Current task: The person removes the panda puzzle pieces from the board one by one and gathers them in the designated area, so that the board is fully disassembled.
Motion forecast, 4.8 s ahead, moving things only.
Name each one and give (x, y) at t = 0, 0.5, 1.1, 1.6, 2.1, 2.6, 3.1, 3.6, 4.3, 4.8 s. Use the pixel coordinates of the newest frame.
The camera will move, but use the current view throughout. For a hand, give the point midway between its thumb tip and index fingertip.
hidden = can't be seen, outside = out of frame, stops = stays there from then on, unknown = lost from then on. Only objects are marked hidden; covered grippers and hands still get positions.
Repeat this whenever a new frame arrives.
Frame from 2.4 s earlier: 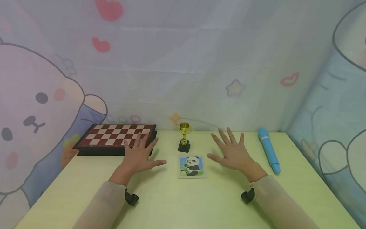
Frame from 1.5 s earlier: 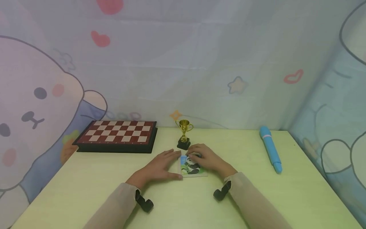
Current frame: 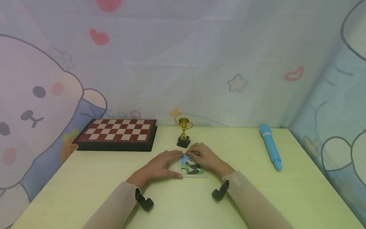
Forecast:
blue sky corner puzzle piece: (184, 158) (184, 158) (184, 158) (184, 158) (185, 157) (186, 156) (185, 155) (185, 154) (210, 152) (213, 154)
right hand: (186, 152) (185, 153) (186, 151) (185, 153) (183, 152) (184, 150) (183, 152) (184, 151) (206, 146) (209, 149)

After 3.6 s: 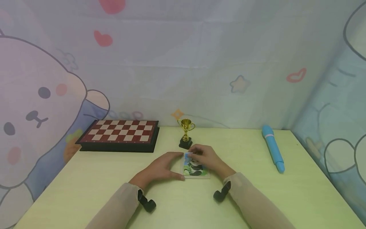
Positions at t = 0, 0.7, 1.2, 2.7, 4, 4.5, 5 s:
blue sky corner puzzle piece: (188, 155) (212, 153) (215, 155) stops
right hand: (187, 152) (208, 148) (211, 150) (211, 148) (188, 156) stops

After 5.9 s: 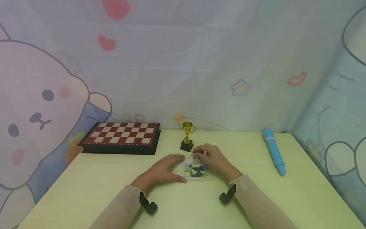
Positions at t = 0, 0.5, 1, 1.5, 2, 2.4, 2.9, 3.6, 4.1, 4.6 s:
panda face puzzle piece: (197, 157) (229, 155) (224, 158) hidden hidden hidden (225, 158) stops
panda ear corner puzzle piece: (204, 161) (204, 161) (204, 161) (204, 160) (204, 160) (206, 157) (225, 153) (237, 158) stops
right hand: (192, 151) (222, 150) (219, 152) (202, 158) (201, 158) (203, 155) (221, 148) (231, 152) stops

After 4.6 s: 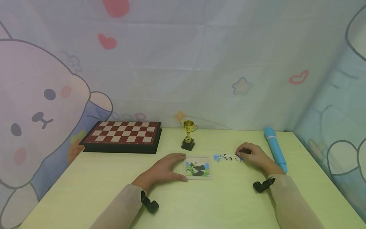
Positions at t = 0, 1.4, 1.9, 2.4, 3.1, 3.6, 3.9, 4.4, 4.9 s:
blue and green bamboo puzzle piece: (189, 166) (188, 165) (188, 165) (188, 164) (189, 164) (198, 157) (212, 157) (218, 163) (218, 164)
right hand: (233, 150) (187, 160) (188, 163) (186, 161) (187, 161) (195, 155) (208, 155) (214, 161) (213, 162)

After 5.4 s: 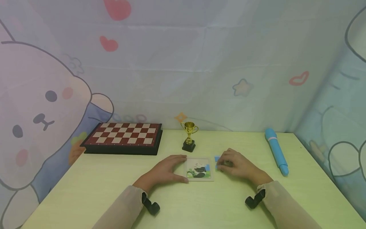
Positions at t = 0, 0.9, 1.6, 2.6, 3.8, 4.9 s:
right hand: (214, 164) (206, 162) (195, 163) stops

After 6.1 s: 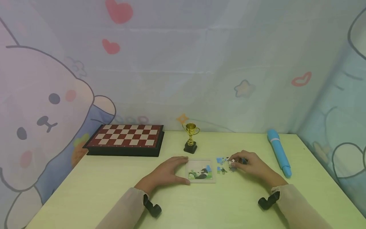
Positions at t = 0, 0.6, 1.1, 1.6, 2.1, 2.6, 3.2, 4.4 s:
right hand: (227, 159) (227, 163) (227, 163) (227, 162) (223, 159) (202, 164) stops

